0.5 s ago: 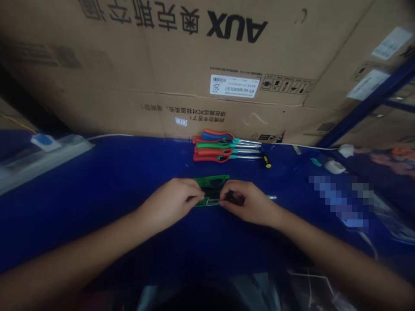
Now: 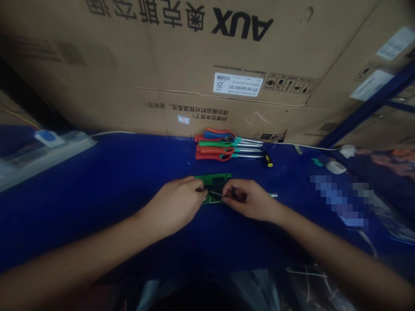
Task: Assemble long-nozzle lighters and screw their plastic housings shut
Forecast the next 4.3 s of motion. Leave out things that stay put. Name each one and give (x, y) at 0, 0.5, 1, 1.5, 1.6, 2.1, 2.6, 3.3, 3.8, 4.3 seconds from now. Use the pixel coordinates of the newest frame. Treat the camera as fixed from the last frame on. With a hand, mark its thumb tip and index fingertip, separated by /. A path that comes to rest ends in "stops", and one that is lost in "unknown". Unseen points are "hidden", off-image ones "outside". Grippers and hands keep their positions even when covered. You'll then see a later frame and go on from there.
green long-nozzle lighter body: (218, 200) (218, 200) (218, 198) (221, 198) (222, 198) (223, 198) (224, 196) stops
small teal trigger: (316, 162) (316, 162) (316, 162) (316, 162) (316, 162) (316, 162) (316, 162) (316, 162) (304, 164) (292, 167)
left hand: (203, 198)/(204, 203) (204, 204)/(212, 203) (206, 203)/(215, 198) (207, 202)/(223, 203) (205, 203)/(224, 204) (204, 203)/(221, 201) (203, 204)/(222, 202) (206, 201)/(221, 202) (205, 199)/(219, 199) (203, 201)/(216, 202)
right hand: (225, 201)/(224, 199) (224, 199)/(230, 204) (226, 194)/(222, 197) (233, 203)/(227, 200) (232, 202)/(228, 200) (234, 204)/(229, 202) (233, 203)/(234, 205) (264, 156)/(260, 153) (290, 154)/(295, 151) (285, 160)/(283, 148)

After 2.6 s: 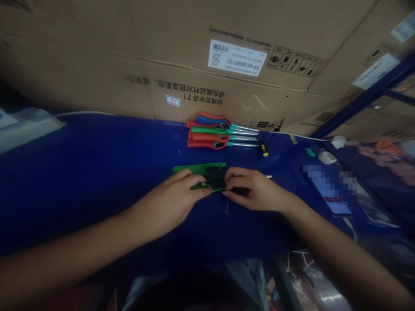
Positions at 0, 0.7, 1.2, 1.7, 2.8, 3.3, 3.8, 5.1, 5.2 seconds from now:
small teal trigger: (310, 152) (310, 152) (297, 155) (287, 157) (241, 170) (231, 170) (215, 188) hidden hidden
left hand: (195, 195)/(215, 194) (198, 193)/(214, 193) (197, 191)/(212, 190) (195, 193)/(209, 193) (203, 187)/(211, 181) (205, 192)/(209, 184) (206, 194)/(210, 187) (205, 195)/(212, 192) (205, 196)/(213, 192)
right hand: (227, 195)/(228, 196) (260, 145)/(256, 142) (285, 145)/(290, 141) (280, 150)/(279, 137) (251, 157)/(251, 156) (239, 171)/(238, 171) (226, 187)/(223, 190) (226, 189)/(221, 191) (228, 188)/(220, 189)

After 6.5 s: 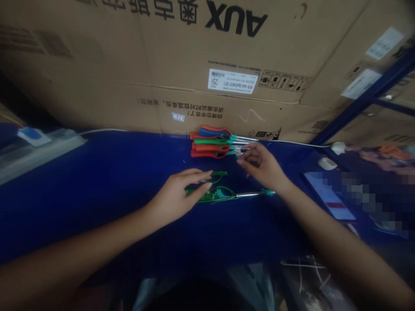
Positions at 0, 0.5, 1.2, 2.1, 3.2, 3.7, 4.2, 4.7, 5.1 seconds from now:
green long-nozzle lighter body: (225, 194) (225, 194) (215, 194) (223, 193) stops
small translucent igniter part: (239, 153) (210, 178) (205, 184) (212, 190) (213, 191) (215, 191) stops
left hand: (211, 185)/(216, 175) (214, 181)/(213, 178) (213, 185)/(210, 181) (212, 195)/(214, 193) (212, 197)/(216, 193) stops
right hand: (238, 162)/(243, 150) (220, 187)/(222, 178) (223, 204)/(216, 202) (221, 191)/(219, 191) (219, 189)/(218, 191) (219, 191)/(219, 193) (219, 191)/(219, 194) (219, 192)/(219, 194) (219, 192)/(224, 196)

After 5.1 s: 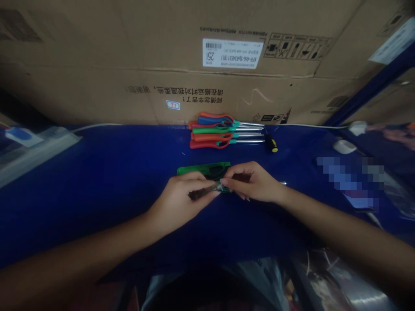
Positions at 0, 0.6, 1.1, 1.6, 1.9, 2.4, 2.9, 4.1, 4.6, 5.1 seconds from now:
green long-nozzle lighter body: (226, 189) (226, 189) (226, 189) (226, 189) (226, 189) (226, 189) (226, 189) (217, 185) (216, 187) (222, 186)
small translucent igniter part: (219, 186) (218, 185) (218, 183) (217, 181) (217, 182) (216, 183) (212, 180) (207, 185) stops
left hand: (217, 193)/(221, 188) (217, 190)/(221, 186) (216, 187)/(219, 184) (216, 185)/(219, 181) (216, 186)/(220, 182) (215, 186)/(219, 183) (212, 183)/(215, 176) (204, 187)/(206, 188) (202, 188)/(206, 187) (204, 190)/(209, 187)
right hand: (220, 186)/(227, 189) (222, 186)/(223, 187) (220, 184)/(223, 185) (221, 183)/(222, 183) (220, 182)/(222, 182) (220, 184)/(222, 184) (223, 173)/(221, 177) (226, 198)/(208, 186) (227, 202)/(209, 190) (231, 189)/(229, 189)

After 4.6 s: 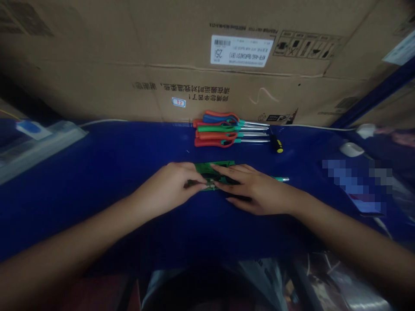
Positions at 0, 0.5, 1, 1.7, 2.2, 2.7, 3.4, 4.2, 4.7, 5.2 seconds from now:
green long-nozzle lighter body: (220, 185) (227, 184) (229, 182) (232, 181) (232, 181) (232, 182) (227, 182) (230, 181) (225, 179) (229, 172)
green plastic housing half: (207, 168) (207, 168) (207, 168) (211, 165) (221, 159) (216, 169) (213, 182) (212, 183) (213, 178) (215, 171)
left hand: (206, 185)/(210, 185) (208, 187)/(213, 185) (212, 193)/(226, 189) (213, 194)/(223, 187) (208, 191)/(225, 187) (206, 179)/(216, 163) (207, 189)/(216, 180) (203, 190)/(210, 182) (205, 185)/(209, 177) (205, 175)/(209, 172)
right hand: (231, 200)/(213, 188) (236, 187)/(233, 188) (235, 185)/(232, 186) (242, 170)/(227, 171) (239, 168)/(238, 169) (239, 163)/(235, 162) (232, 186)/(225, 176) (231, 190)/(220, 175) (229, 186)/(224, 176) (235, 176)/(235, 172)

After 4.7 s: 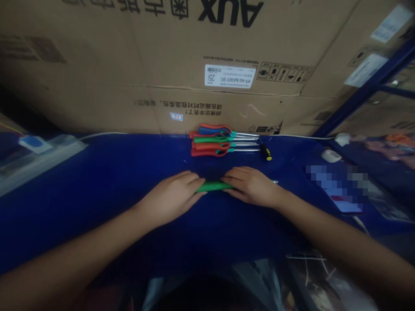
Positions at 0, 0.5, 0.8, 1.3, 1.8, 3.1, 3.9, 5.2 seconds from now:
green long-nozzle lighter body: (220, 187) (224, 180) (225, 186) (221, 189) (222, 174) (229, 181) (231, 189) (234, 193)
green plastic housing half: (209, 186) (211, 179) (211, 184) (209, 190) (206, 176) (216, 183) (218, 189) (222, 194)
black and yellow screwdriver: (266, 153) (266, 153) (266, 153) (266, 153) (266, 153) (266, 153) (274, 145) (242, 144)
left hand: (202, 193)/(206, 185) (202, 183)/(206, 180) (208, 193)/(210, 177) (208, 196)/(209, 192) (197, 183)/(197, 184) (206, 196)/(201, 185) (205, 196)/(209, 186) (213, 205)/(218, 190)
right hand: (225, 192)/(220, 183) (230, 183)/(229, 180) (231, 183)/(234, 186) (224, 196)/(214, 187) (255, 169)/(252, 169) (242, 182)/(243, 178) (270, 146)/(268, 142) (248, 126)/(243, 138)

